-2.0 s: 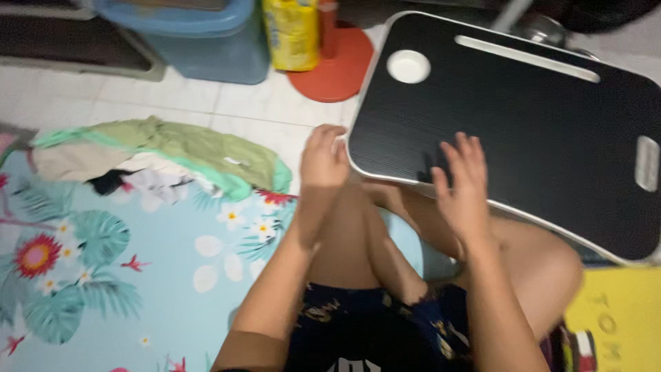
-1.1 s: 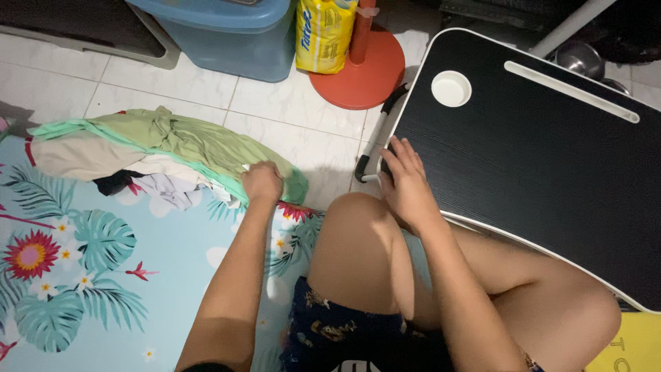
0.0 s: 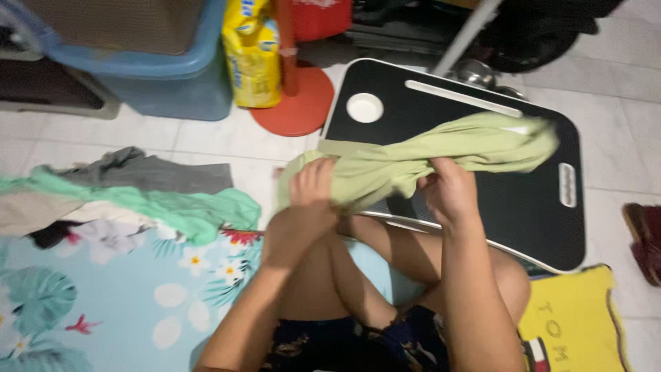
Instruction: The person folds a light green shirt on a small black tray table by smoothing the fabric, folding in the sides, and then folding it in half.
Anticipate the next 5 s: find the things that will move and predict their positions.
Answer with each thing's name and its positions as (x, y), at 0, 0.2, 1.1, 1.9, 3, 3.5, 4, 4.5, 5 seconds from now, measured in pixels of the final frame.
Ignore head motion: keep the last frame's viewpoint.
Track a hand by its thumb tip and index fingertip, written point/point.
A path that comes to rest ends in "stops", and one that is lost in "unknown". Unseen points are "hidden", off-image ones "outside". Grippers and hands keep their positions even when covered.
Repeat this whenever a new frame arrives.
light green T-shirt: (413, 158) (438, 160) (460, 140) (442, 136) (401, 155) (408, 150) (502, 141) (501, 138) (472, 135)
left hand: (331, 201)/(333, 153) (336, 182)/(333, 148) (406, 201)/(409, 174) (415, 193)/(408, 193) (351, 158)/(351, 149) (369, 155)/(364, 137) (422, 138)/(432, 124) (375, 107)/(379, 68) (427, 164)/(428, 154)
right hand: (436, 152)/(427, 150) (497, 143)/(484, 137) (479, 209)/(482, 191) (499, 173)/(503, 166) (419, 192)/(416, 155) (436, 157)/(436, 148) (504, 181)/(504, 164) (557, 135)/(562, 118) (489, 161)/(512, 143)

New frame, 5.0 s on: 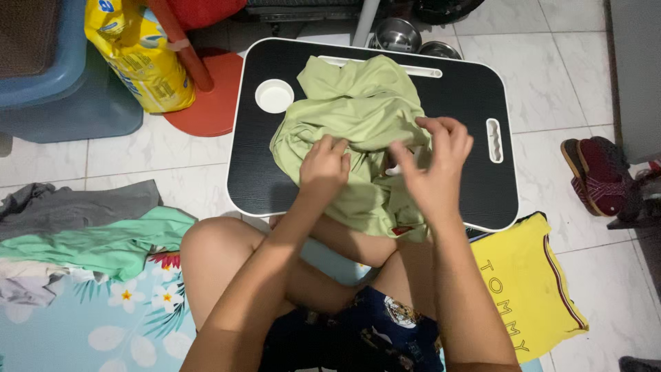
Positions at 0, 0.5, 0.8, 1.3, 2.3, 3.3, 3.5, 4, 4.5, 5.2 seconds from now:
light green T-shirt: (362, 134) (374, 150) (398, 138) (387, 151) (403, 148) (375, 142) (373, 144) (366, 144) (367, 151) (362, 153)
left hand: (348, 156)/(348, 144) (323, 112)/(330, 97) (315, 58)/(317, 52) (342, 155)/(332, 138) (342, 163)/(351, 148) (330, 165)/(333, 154) (323, 166)/(322, 154) (322, 165)/(318, 167) (294, 170)/(290, 164) (348, 172)/(348, 149)
right hand: (399, 148)/(417, 126) (447, 162)/(460, 115) (500, 106)/(498, 81) (391, 157)/(394, 140) (384, 158)/(382, 142) (346, 155)/(347, 137) (353, 160)/(359, 147) (350, 174)/(361, 171) (377, 140)/(378, 135) (405, 150)/(401, 145)

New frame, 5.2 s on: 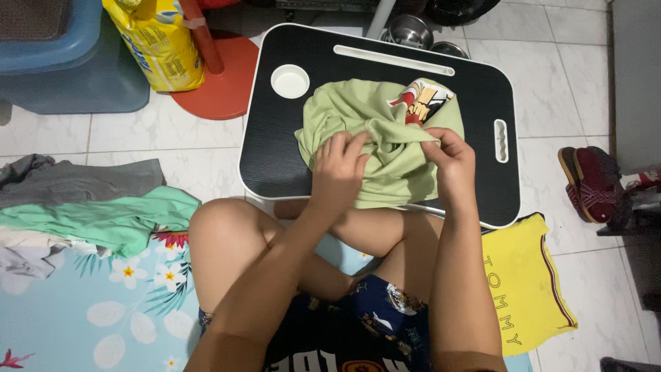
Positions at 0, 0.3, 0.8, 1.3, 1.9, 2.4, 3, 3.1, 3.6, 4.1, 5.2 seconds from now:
light green T-shirt: (382, 141) (382, 141) (386, 144) (397, 139) (397, 141) (385, 111) (364, 110) (360, 116) (355, 115) (358, 110) (371, 113)
left hand: (368, 158)/(371, 134) (369, 146)/(367, 121) (359, 111)/(355, 103) (339, 113)/(330, 89) (376, 180)/(347, 186) (272, 88)/(268, 83) (355, 150)/(337, 154) (374, 163)/(346, 163) (355, 180)/(340, 174) (330, 166)/(311, 165) (309, 144)/(297, 146)
right hand: (424, 141)/(420, 136) (422, 146)/(418, 139) (371, 164)/(386, 149) (452, 82)/(454, 78) (364, 142)/(388, 133) (552, 39)/(540, 45) (415, 131)/(417, 127) (395, 132)/(405, 137) (392, 133)/(410, 133) (395, 131)/(395, 122) (404, 148)/(395, 135)

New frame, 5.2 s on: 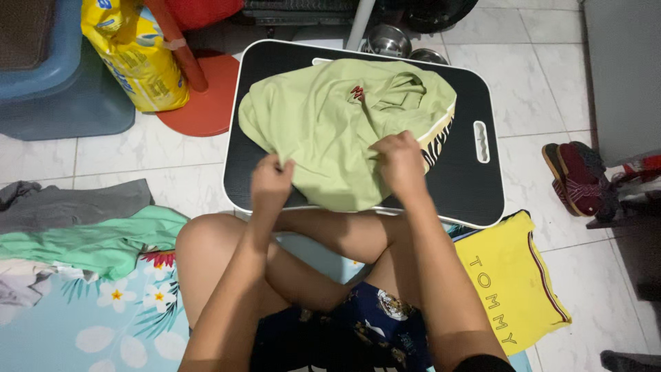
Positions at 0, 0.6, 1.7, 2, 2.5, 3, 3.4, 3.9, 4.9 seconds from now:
light green T-shirt: (349, 126) (338, 135) (339, 136) (342, 135) (339, 137) (340, 139) (338, 138) (338, 137) (343, 135)
left hand: (292, 160)/(280, 162) (288, 156)/(283, 145) (380, 169)/(378, 163) (378, 142)/(375, 145) (400, 197)/(380, 155) (369, 162)/(367, 150) (362, 156)/(355, 148) (279, 167)/(278, 157) (266, 155)/(267, 147)
right hand: (383, 158)/(374, 146) (444, 171)/(447, 159) (420, 148)/(426, 143) (390, 184)/(397, 165) (405, 159)/(398, 156) (413, 154)/(413, 143) (427, 152)/(430, 146) (467, 156)/(470, 148) (450, 141)/(442, 137)

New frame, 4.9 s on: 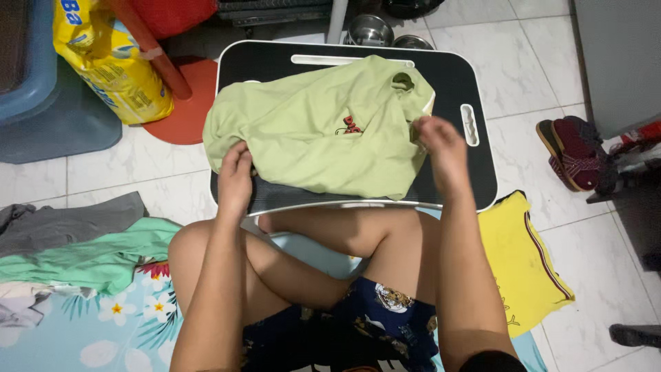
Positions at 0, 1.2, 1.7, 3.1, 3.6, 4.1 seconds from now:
light green T-shirt: (322, 126) (338, 130) (334, 123) (331, 124) (331, 132) (348, 127)
left hand: (247, 154)/(248, 145) (266, 136)/(254, 119) (266, 154)/(268, 159) (259, 154)/(227, 132) (237, 166)/(231, 146) (257, 191)/(241, 131)
right hand: (432, 123)/(423, 119) (499, 131)/(512, 122) (429, 146)/(426, 139) (449, 145)/(454, 142) (441, 165)/(453, 149) (477, 137)/(480, 131)

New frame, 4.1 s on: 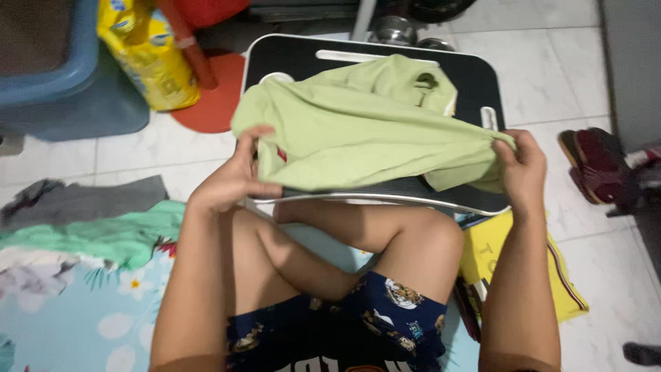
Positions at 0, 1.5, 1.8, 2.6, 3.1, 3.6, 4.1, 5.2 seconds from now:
light green T-shirt: (367, 126) (357, 105) (351, 110) (354, 117) (356, 120) (350, 117) (357, 114) (350, 113)
left hand: (274, 183)/(263, 124) (225, 171)/(237, 160) (224, 177)/(238, 168) (280, 147)/(289, 136) (320, 149)/(308, 122) (319, 147)/(306, 120) (318, 148)/(305, 121) (312, 145)/(299, 118)
right hand: (497, 143)/(500, 137) (477, 187)/(469, 171) (487, 188)/(473, 171) (482, 162)/(481, 160) (476, 134)/(486, 135) (471, 124)/(481, 125) (493, 120)/(500, 112) (491, 179)/(491, 160)

